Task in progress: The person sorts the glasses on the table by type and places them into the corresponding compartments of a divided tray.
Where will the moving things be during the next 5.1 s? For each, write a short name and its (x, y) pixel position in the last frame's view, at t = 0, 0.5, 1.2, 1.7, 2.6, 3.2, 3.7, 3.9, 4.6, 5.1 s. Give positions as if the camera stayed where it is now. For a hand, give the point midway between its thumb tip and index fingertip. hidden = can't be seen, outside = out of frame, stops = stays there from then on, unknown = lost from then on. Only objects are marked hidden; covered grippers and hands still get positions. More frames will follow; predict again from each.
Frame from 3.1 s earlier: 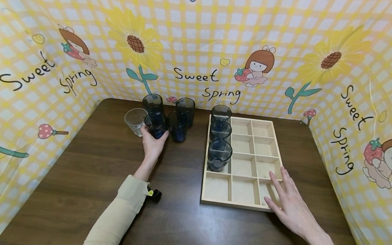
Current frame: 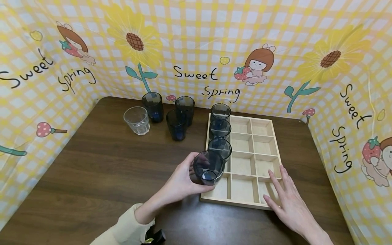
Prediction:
dark blue-gray glass: (208, 169) (219, 173) (220, 176) (219, 177) stops
left hand: (204, 172) (212, 175) (212, 178) (211, 177) (203, 175) (167, 133) (166, 125) (167, 123) (173, 120) (178, 123)

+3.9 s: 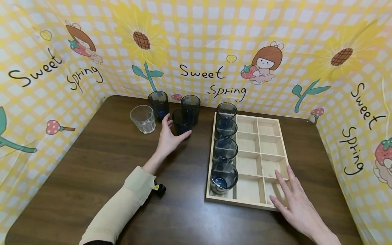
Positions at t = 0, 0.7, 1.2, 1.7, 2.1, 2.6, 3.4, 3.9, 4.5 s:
dark blue-gray glass: (182, 123) (182, 124) (189, 127) (202, 111) (223, 101) (245, 103) (252, 117) stops
left hand: (173, 122) (178, 119) (184, 122) (196, 108) (217, 97) (239, 97) (246, 113) (247, 112) (243, 115)

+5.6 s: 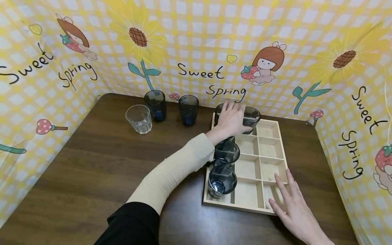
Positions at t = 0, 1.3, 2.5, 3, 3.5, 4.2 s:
dark blue-gray glass: (189, 110) (189, 110) (189, 109) (189, 110) (192, 114) (197, 111)
left hand: (242, 116) (200, 98) (182, 107) (184, 109) (187, 113) (192, 110)

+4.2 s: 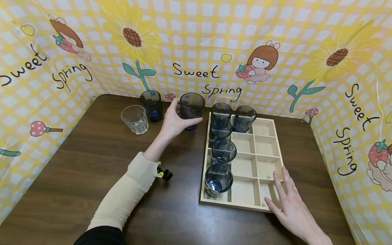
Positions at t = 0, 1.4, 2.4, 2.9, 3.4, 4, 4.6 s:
dark blue-gray glass: (192, 111) (246, 122) (245, 132) (245, 137) stops
left hand: (188, 110) (241, 123) (238, 132) (237, 137) (237, 135) (237, 134) (237, 126)

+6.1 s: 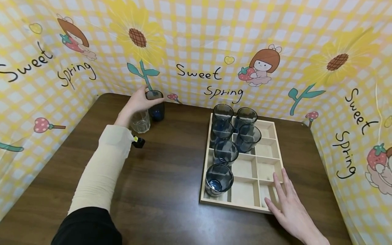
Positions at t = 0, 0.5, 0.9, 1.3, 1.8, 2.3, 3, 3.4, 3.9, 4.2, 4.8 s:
dark blue-gray glass: (156, 106) (155, 105) (158, 100) (166, 96) (184, 98) (205, 105) (243, 128) (254, 139) (253, 151) (252, 155) (249, 160)
left hand: (150, 92) (151, 101) (154, 97) (163, 93) (179, 91) (198, 96) (234, 122) (248, 134) (248, 148) (247, 152) (243, 157)

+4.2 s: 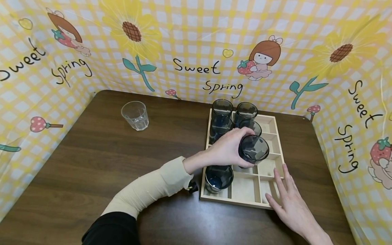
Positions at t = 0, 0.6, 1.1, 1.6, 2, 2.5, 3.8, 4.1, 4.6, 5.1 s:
short clear glass: (135, 116) (135, 116) (135, 116) (135, 116) (135, 116) (135, 116) (135, 117) (139, 117) (161, 112) (190, 110)
left hand: (247, 149) (243, 154) (242, 155) (242, 154) (209, 125) (146, 108) (130, 111) (135, 111) (158, 106) (186, 103)

